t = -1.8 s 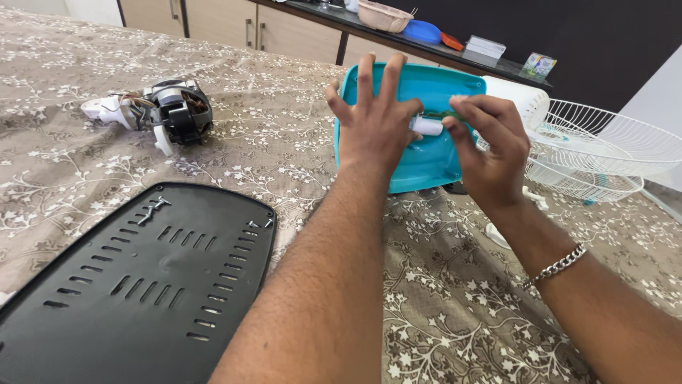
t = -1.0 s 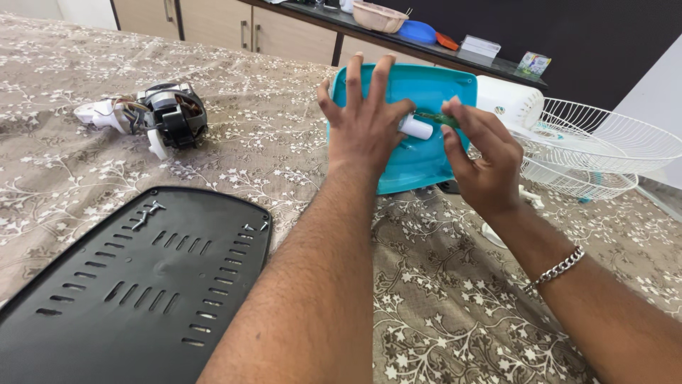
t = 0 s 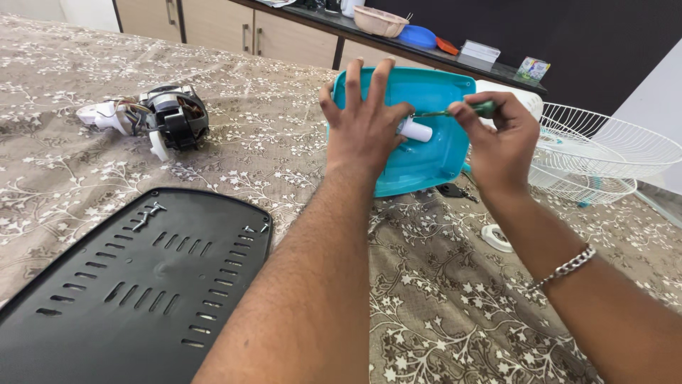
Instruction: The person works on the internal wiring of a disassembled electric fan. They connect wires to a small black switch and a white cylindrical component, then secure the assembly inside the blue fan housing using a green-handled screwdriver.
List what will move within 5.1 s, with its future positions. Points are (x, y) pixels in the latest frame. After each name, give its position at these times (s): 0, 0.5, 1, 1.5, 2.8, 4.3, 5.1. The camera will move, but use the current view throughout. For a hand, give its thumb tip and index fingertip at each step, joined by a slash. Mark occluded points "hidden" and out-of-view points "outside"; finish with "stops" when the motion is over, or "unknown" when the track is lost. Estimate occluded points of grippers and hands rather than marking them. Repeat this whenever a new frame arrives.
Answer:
green-handled screwdriver: (460, 111) hidden hidden hidden (401, 159) (422, 169) (427, 183)
small metal screw: (248, 228) (248, 228) (248, 228) (248, 228) (249, 224) (398, 162) hidden
left hand: (400, 143)/(404, 120) (400, 121)/(399, 70) (336, 122)/(326, 101) (336, 122)/(328, 105) (251, 226)/(241, 211) (398, 166)/(391, 163) (358, 118)/(342, 108)
right hand: (454, 104)/(464, 102) (649, 5)/(644, 10) outside/(649, 2) outside (392, 166)/(388, 177) (413, 168)/(401, 166) (417, 190)/(413, 187)

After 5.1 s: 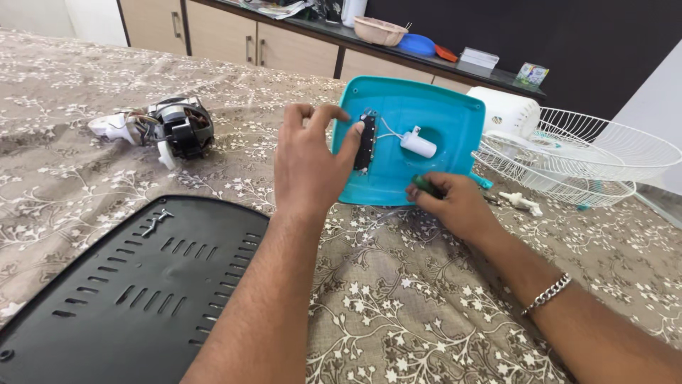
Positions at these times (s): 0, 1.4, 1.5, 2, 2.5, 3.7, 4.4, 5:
green-handled screwdriver: (428, 188) (462, 132) (444, 133) (398, 170) (390, 168) (396, 168) stops
left hand: (360, 126)/(344, 117) (370, 134)/(363, 100) (380, 134)/(366, 111) (384, 127)/(379, 106) (371, 120)/(381, 105) (363, 153)/(358, 143) (364, 153)/(358, 144) (384, 125)/(378, 106)
right hand: (418, 196)/(414, 192) (443, 137)/(431, 133) (427, 136)/(419, 135) (370, 177)/(376, 164) (367, 173)/(371, 162) (376, 173)/(373, 174) stops

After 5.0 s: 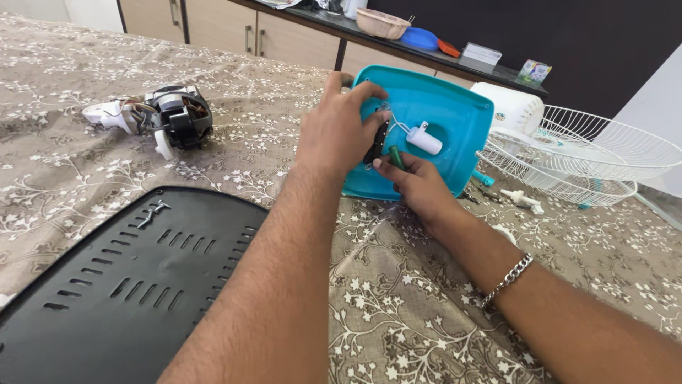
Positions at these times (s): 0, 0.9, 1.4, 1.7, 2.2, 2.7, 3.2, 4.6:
green-handled screwdriver: (396, 161) (447, 202) (440, 193) (445, 139) (428, 117) (428, 109) (424, 104) (428, 154)
left hand: (385, 119)/(379, 99) (394, 119)/(388, 103) (396, 119)/(388, 105) (393, 118)/(384, 103) (387, 122)/(383, 107) (392, 133)/(386, 100) (394, 132)/(388, 102) (395, 119)/(397, 104)
right hand: (377, 164)/(375, 167) (431, 228)/(432, 220) (426, 208)/(423, 209) (424, 148)/(420, 151) (405, 110)/(397, 116) (408, 110)/(402, 110) (400, 107)/(397, 110) (410, 149)/(407, 159)

